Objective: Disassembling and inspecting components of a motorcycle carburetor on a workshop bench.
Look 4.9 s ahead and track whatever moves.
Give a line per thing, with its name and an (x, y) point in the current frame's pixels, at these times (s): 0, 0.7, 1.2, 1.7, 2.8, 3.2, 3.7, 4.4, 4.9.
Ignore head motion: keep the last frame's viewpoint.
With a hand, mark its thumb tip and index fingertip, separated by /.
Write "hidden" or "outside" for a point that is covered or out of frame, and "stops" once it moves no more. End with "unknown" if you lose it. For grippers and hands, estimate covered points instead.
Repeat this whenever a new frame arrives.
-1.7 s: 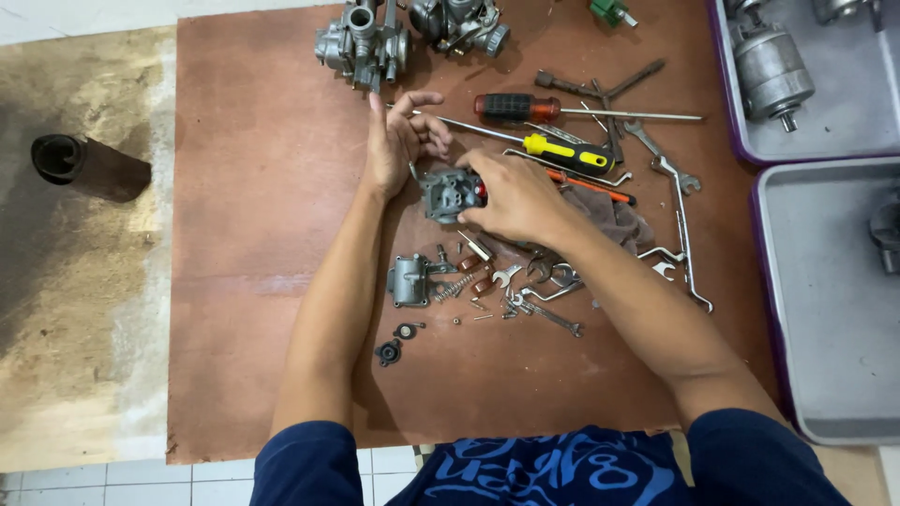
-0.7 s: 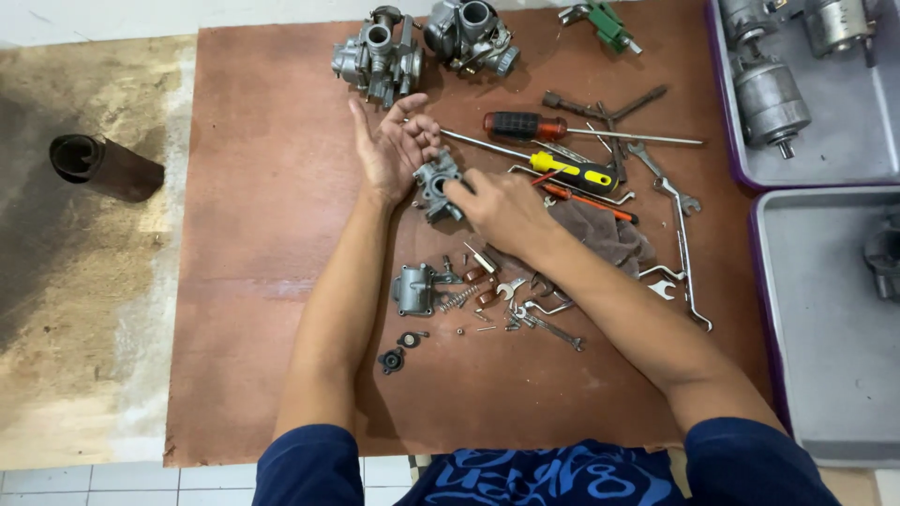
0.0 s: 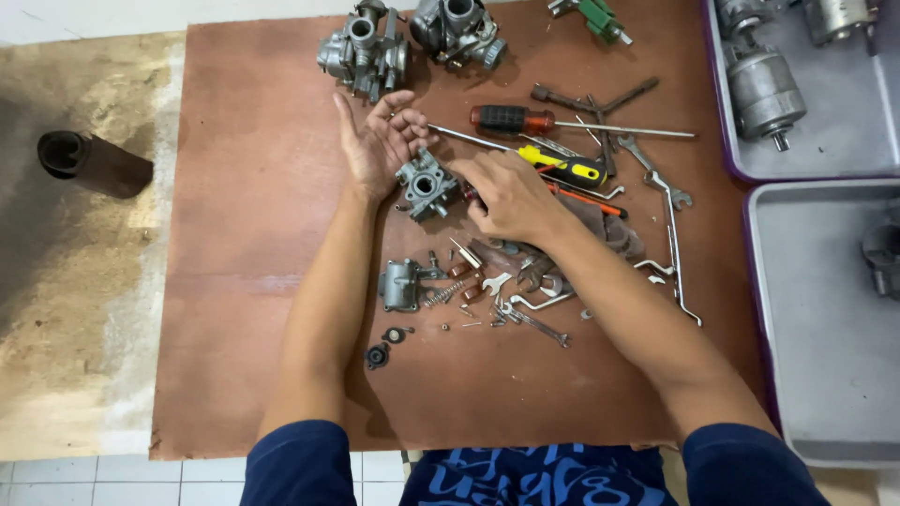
clear tester screwdriver with red cap: hidden hidden (516, 193) (511, 187) (502, 166) (498, 167) (497, 168) (499, 168) (507, 156)
left hand: (331, 101)/(411, 95) (334, 117)/(413, 103) (340, 118)/(418, 106) (367, 115)/(436, 133) (369, 113)/(427, 138) (366, 115)/(423, 138) (356, 119)/(412, 140) (362, 120)/(414, 142) (370, 103)/(419, 129)
right hand: (476, 201)/(453, 164) (480, 213)/(467, 180) (484, 208)/(468, 181) (476, 201)/(461, 173) (446, 186)/(454, 160) (443, 185)/(452, 160) (448, 188)/(451, 163) (449, 188)/(452, 166) (458, 176)/(457, 157)

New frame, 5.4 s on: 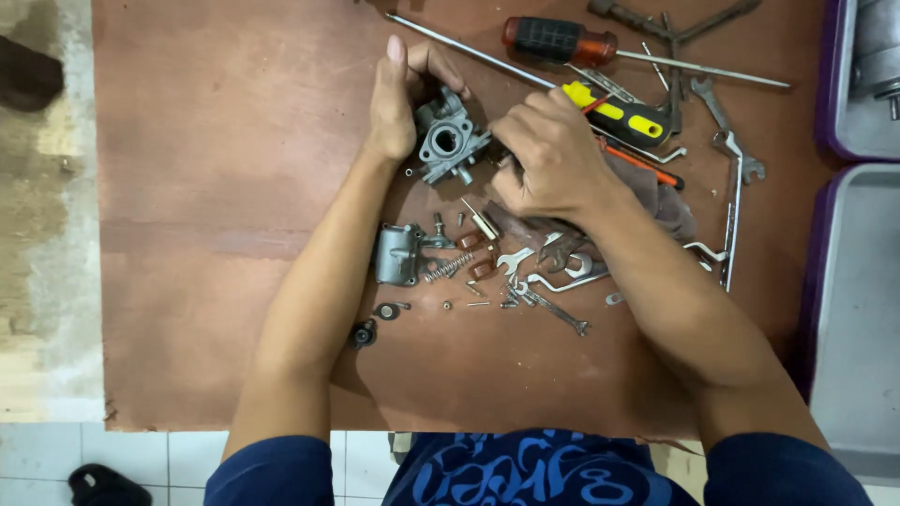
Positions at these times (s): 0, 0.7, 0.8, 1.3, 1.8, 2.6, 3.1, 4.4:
clear tester screwdriver with red cap: (551, 131) (590, 143) (590, 147) (568, 179) stops
grey-brown rag: (654, 201) (654, 201) (654, 201) (634, 232) (672, 219) (705, 280) stops
tool with light wooden handle: hidden (510, 185) (510, 185) (510, 185) (510, 185) (510, 185) (524, 159) (527, 170)
small dark-handled screwdriver: hidden (573, 241) (573, 241) (573, 241) (573, 241) (564, 224) (582, 198) hidden
right hand: (501, 161)/(494, 136) (549, 141)/(540, 132) (556, 138)/(547, 126) (608, 214)/(621, 181) (711, 176)/(702, 145) (573, 246)/(592, 228) (588, 212)/(622, 209) (505, 286)/(495, 271)

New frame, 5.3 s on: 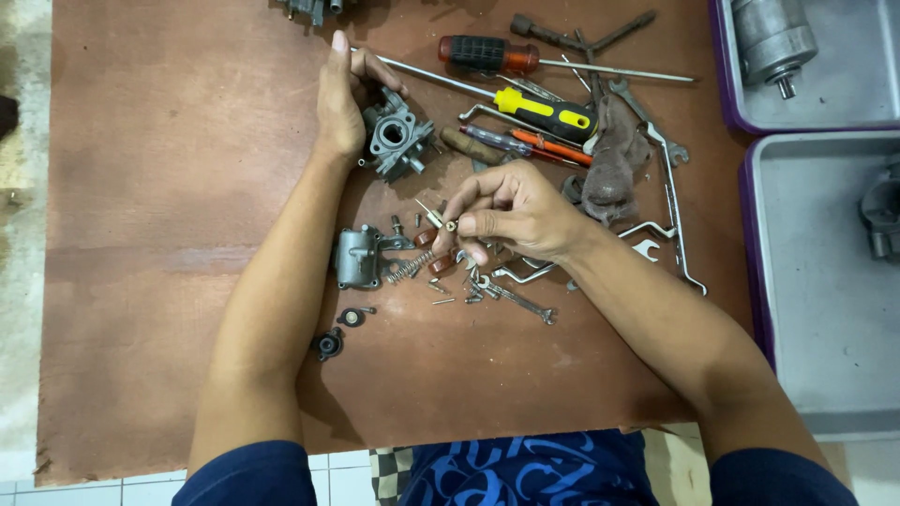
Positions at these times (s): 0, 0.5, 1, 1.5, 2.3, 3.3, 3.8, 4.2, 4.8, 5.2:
tool with light wooden handle: (471, 146) (471, 146) (471, 146) (471, 146) (471, 146) (471, 146) (470, 152) (466, 164) stops
flat grey abrasive strip: (481, 185) (481, 185) (481, 185) (481, 185) (481, 185) (481, 185) (481, 185) (491, 179) (477, 211) (421, 355)
small brass carburetor fitting: (451, 225) (489, 156) (514, 148) (513, 151) (508, 158) hidden hidden hidden hidden hidden
right hand: (466, 229)/(452, 221) (505, 161)/(489, 145) (528, 152)/(516, 138) (531, 156)/(515, 139) (527, 166)/(512, 150) (507, 213)/(503, 211) (510, 208)/(501, 205) (518, 179)/(510, 170) (505, 202)/(497, 195) (430, 335)/(422, 334)

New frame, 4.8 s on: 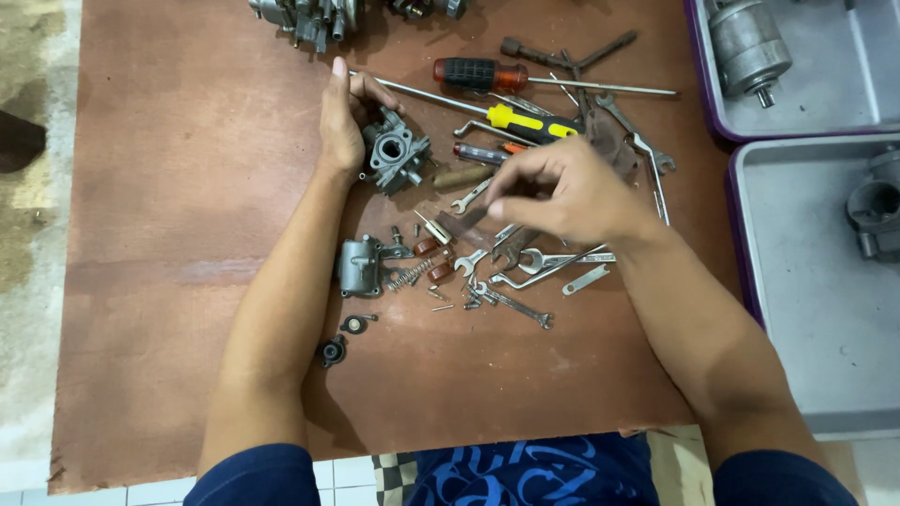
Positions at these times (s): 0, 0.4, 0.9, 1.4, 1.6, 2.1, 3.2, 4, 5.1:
flat grey abrasive strip: (471, 218) (421, 356) (425, 340) (433, 338) stops
left hand: (332, 66)/(390, 107) (332, 67)/(390, 108) (334, 71)/(393, 109) (329, 73)/(387, 105) (322, 76)/(387, 103) (293, 69)/(371, 71) (421, 246)/(404, 219) (427, 292)/(428, 270) (428, 290)/(418, 276)
right hand: (498, 210)/(490, 203) (431, 339)/(423, 338) (430, 298)/(436, 297) (454, 293)/(446, 292) (445, 312)/(447, 308) (457, 300)/(432, 292) (445, 312)/(441, 311) (440, 314)/(452, 312) (447, 304)/(452, 306)

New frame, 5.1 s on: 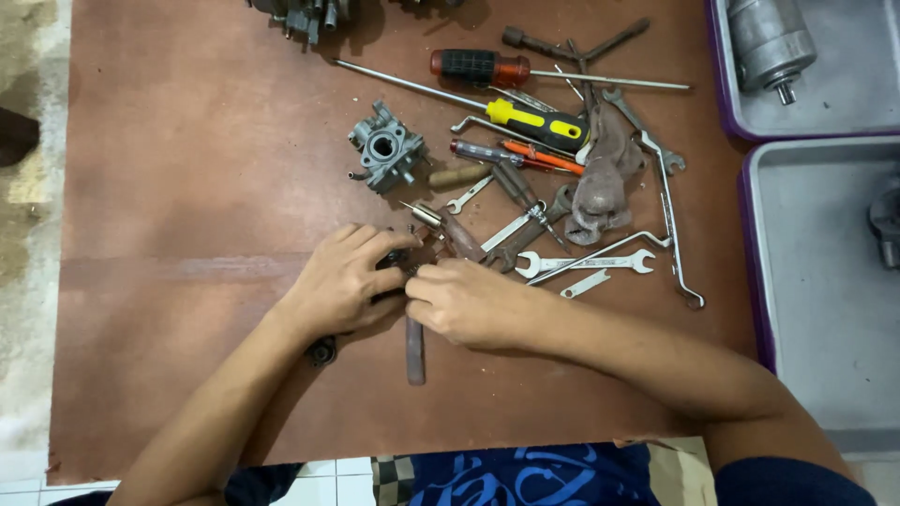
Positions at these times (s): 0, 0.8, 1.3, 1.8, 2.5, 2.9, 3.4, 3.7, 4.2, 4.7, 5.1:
left hand: (406, 294)/(395, 280) (404, 295)/(393, 279) (402, 300)/(393, 279) (403, 294)/(391, 279) (403, 299)/(392, 281) (403, 298)/(397, 276) (408, 348)/(409, 283) (409, 350)/(416, 281) (411, 353)/(408, 285) (409, 340)/(409, 284) (409, 337)/(407, 285)
right hand: (422, 309)/(428, 312) (422, 307)/(426, 309) (420, 307)/(426, 310) (419, 307)/(426, 310) (423, 309)/(425, 313) (428, 308)/(426, 311) (430, 301)/(440, 298) (422, 318)/(436, 318) (422, 320)/(437, 319) (433, 318)/(433, 319) (436, 313)/(431, 313)

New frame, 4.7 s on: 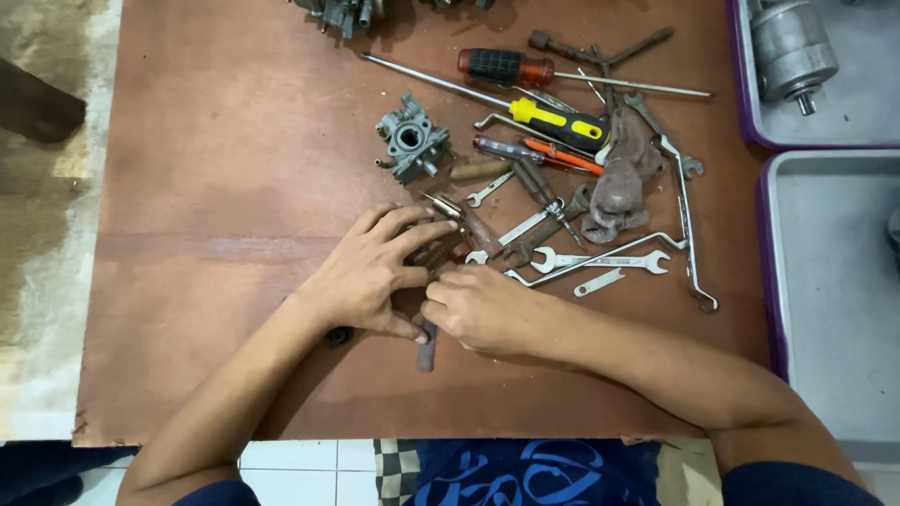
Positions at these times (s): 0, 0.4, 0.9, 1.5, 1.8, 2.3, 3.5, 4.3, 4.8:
right hand: (444, 314)/(444, 315) (447, 309)/(442, 308) (437, 313)/(437, 316) (439, 304)/(436, 308) (441, 312)/(432, 317) (437, 314)/(434, 314) (450, 326)/(433, 315) (447, 306)/(436, 303) (454, 257)/(444, 253)

